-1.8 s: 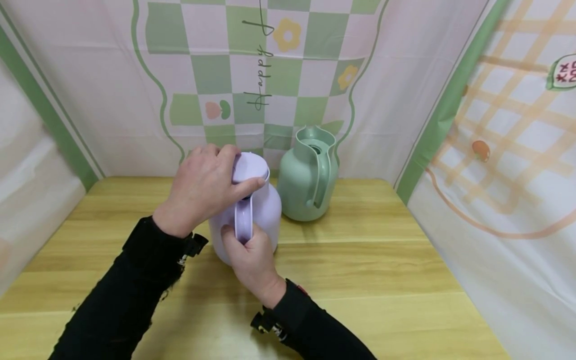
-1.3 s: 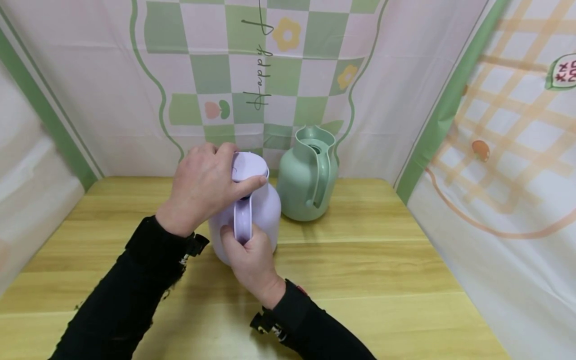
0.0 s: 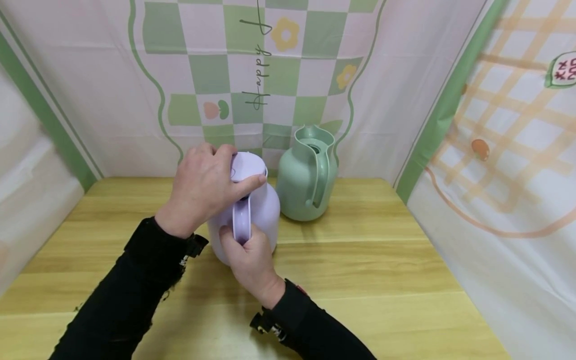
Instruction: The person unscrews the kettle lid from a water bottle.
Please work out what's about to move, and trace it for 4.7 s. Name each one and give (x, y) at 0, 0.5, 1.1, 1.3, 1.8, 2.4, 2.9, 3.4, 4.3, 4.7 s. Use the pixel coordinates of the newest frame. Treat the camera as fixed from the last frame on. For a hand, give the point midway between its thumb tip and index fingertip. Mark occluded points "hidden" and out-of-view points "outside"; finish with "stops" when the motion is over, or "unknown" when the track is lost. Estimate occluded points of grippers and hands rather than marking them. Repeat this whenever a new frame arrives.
left hand: (259, 172) (259, 170) (256, 177) (255, 182) (252, 190) (246, 181) (248, 180) (254, 177) stops

